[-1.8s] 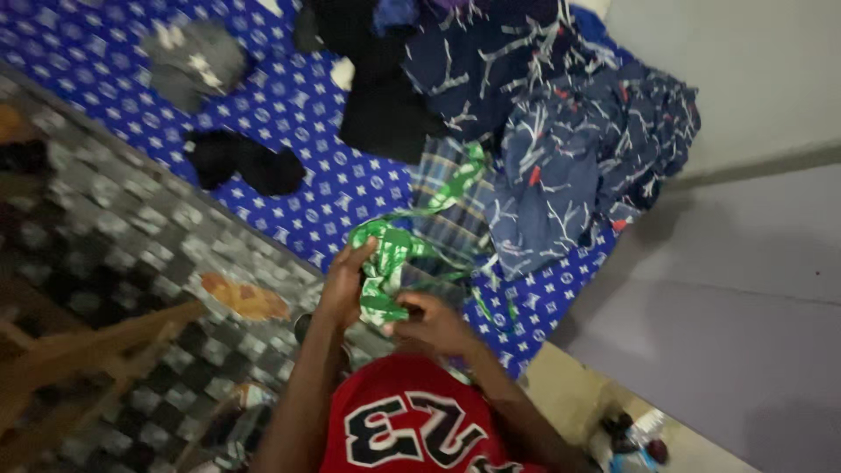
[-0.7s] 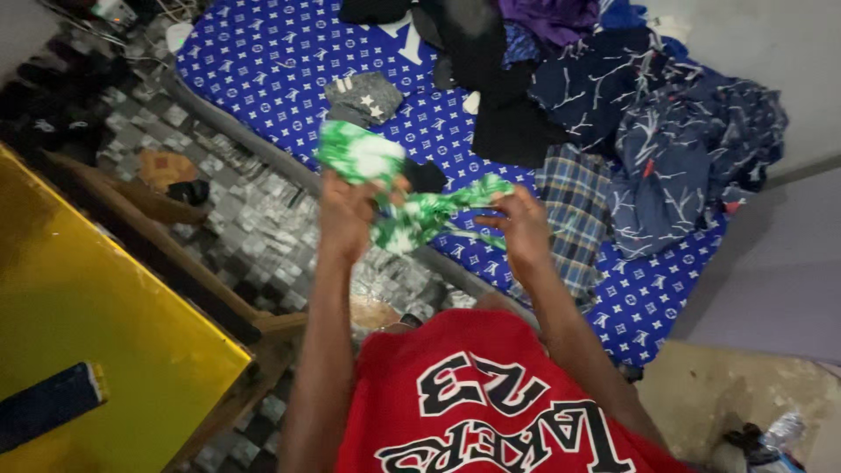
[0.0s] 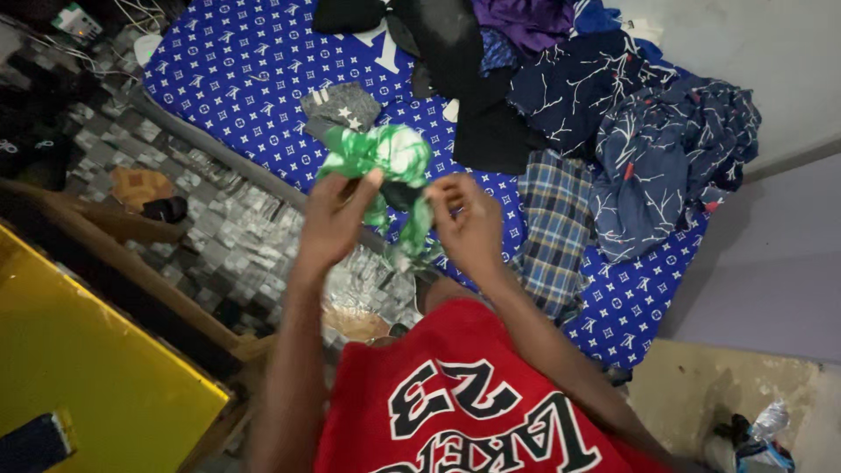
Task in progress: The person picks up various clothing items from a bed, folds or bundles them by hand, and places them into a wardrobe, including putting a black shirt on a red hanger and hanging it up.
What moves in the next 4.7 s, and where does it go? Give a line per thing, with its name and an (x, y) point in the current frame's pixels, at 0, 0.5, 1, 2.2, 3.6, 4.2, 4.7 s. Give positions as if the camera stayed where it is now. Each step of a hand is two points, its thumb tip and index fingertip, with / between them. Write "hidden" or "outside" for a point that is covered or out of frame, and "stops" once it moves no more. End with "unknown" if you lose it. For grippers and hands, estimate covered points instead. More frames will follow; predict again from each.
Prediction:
green and white patterned cloth with ties: (384, 164) (415, 160) (416, 121) (387, 165) (411, 152) (498, 181) (586, 283)
small black cap: (398, 196) (398, 196) (398, 196) (356, 178) (381, 162) (457, 214) (568, 328)
grey beanie with white stars: (340, 109) (340, 109) (340, 109) (340, 109) (323, 111) (397, 137) (592, 251)
left hand: (381, 179)/(383, 185) (430, 192)/(427, 179) (395, 92)/(408, 83) (347, 188)/(331, 170) (357, 125)/(345, 96) (370, 131)/(382, 132) (558, 311)/(593, 267)
right hand: (430, 193)/(436, 190) (457, 126)/(461, 119) (439, 172)/(445, 133) (384, 161)/(404, 154) (387, 155)/(391, 161) (476, 220)/(480, 207) (587, 342)/(589, 329)

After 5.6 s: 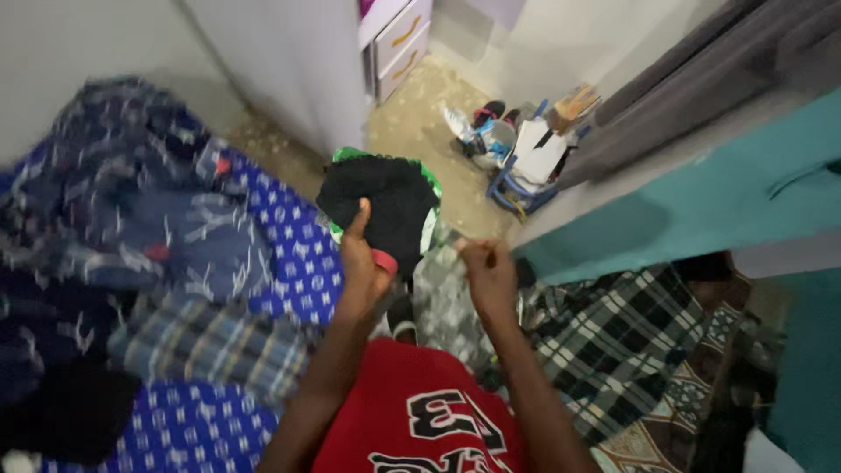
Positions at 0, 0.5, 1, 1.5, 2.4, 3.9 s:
green and white patterned cloth with ties: (423, 184) (526, 126) outside outside outside hidden
small black cap: (381, 204) (482, 120) outside outside outside hidden
left hand: (363, 202)/(382, 191) (488, 117)/(503, 118) outside outside outside (431, 213)/(405, 193)
right hand: (466, 247)/(466, 250) (536, 141)/(522, 140) outside outside outside (390, 11)/(378, 29)

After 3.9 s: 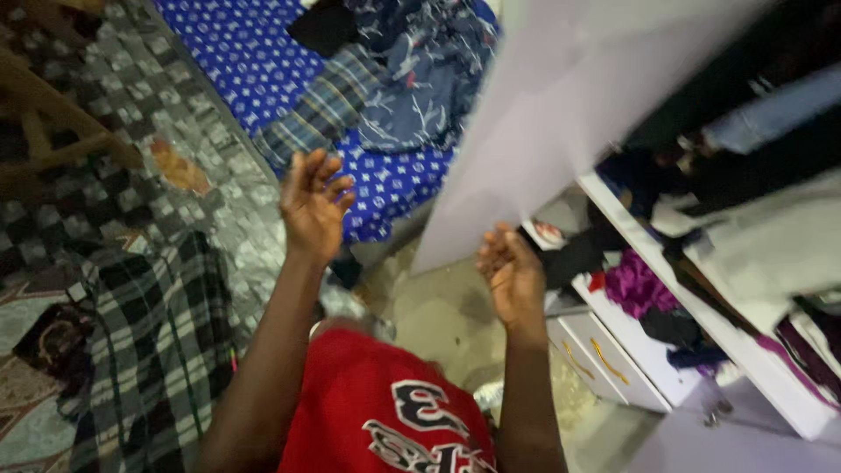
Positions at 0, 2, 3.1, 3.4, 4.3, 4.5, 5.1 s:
faded black jeans: (322, 26) outside (163, 4) outside outside (160, 0) (181, 34)
left hand: (290, 161)/(320, 155) outside/(218, 7) outside/(151, 23) outside outside outside outside
right hand: (512, 237)/(501, 228) (303, 48)/(308, 38) (216, 4)/(212, 11) outside outside outside/(244, 1) (256, 75)/(259, 72)

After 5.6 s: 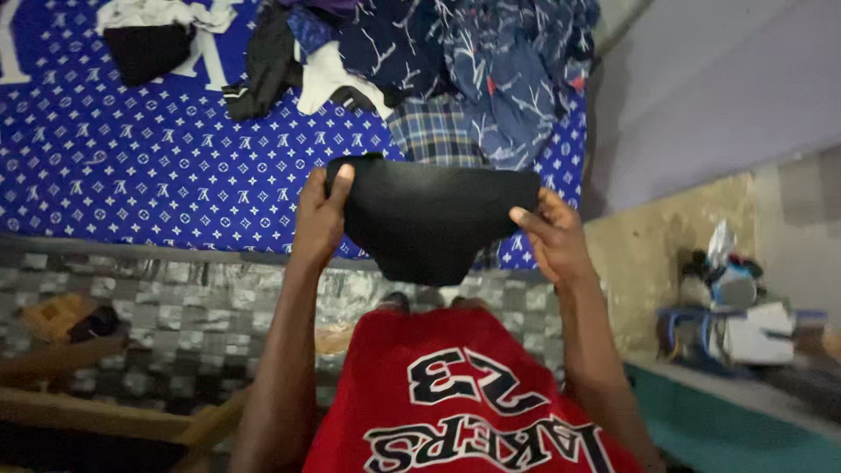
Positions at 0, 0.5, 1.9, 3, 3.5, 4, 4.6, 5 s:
faded black jeans: (431, 214) (492, 231) outside outside outside outside outside hidden
left hand: (347, 171)/(342, 192) (440, 236)/(434, 162) outside outside outside outside outside outside
right hand: (521, 211)/(524, 190) (546, 265)/(575, 221) outside outside outside outside outside unknown

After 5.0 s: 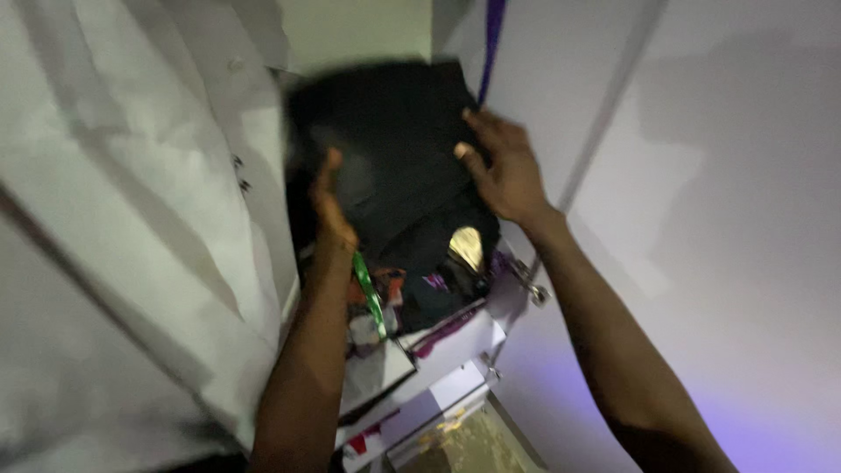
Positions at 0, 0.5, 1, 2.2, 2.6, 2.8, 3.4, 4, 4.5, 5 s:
faded black jeans: (388, 151) (406, 164) (391, 174) hidden hidden hidden hidden hidden hidden hidden
left hand: (333, 163)/(339, 158) (397, 138)/(368, 113) (439, 159)/(412, 131) outside unknown
right hand: (463, 156)/(471, 118) (456, 143)/(455, 126) (452, 163)/(456, 145) outside outside outside outside outside outside unknown

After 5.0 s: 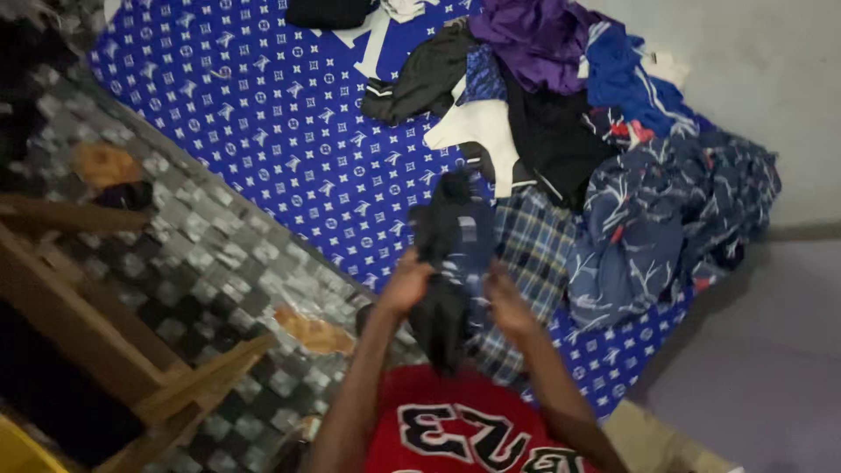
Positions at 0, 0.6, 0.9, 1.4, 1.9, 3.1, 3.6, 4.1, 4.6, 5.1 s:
navy branch-print pillowcase: (467, 250) (499, 367) (519, 377) (557, 410) (606, 466) outside outside outside outside outside
black garment with a thin pale stripe: (438, 296) (412, 277) (393, 211) (387, 171) (387, 171) (387, 171) (387, 171) (387, 171) (387, 171) hidden
left hand: (433, 271)/(440, 257) (352, 231)/(356, 233) (359, 160)/(357, 139) (494, 309)/(510, 318) (565, 373)/(555, 368) outside outside outside outside outside
right hand: (488, 280)/(492, 261) (544, 322)/(540, 289) (575, 369)/(577, 334) (599, 452)/(596, 422) (646, 460)/(646, 450) outside outside outside outside outside

